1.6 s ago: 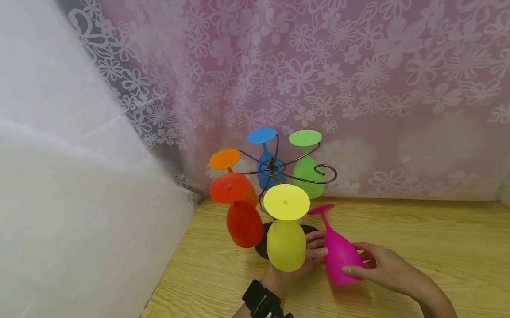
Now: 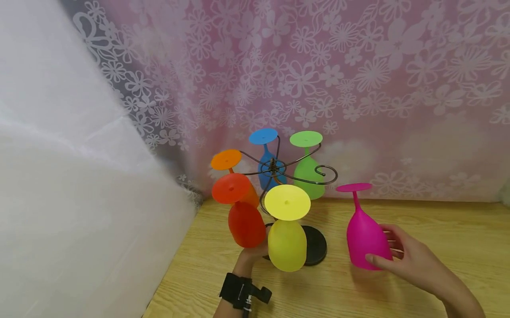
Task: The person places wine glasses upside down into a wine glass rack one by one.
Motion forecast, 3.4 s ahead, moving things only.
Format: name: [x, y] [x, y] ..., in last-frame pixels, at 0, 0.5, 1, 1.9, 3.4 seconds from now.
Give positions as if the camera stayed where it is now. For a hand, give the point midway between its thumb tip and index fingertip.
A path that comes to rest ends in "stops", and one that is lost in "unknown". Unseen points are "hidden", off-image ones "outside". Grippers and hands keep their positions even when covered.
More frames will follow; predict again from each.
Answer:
pink plastic wine glass: [365, 232] [355, 214] [356, 208] [332, 208] hidden
right hand: [375, 239] [363, 224] [364, 218] [340, 217] unknown

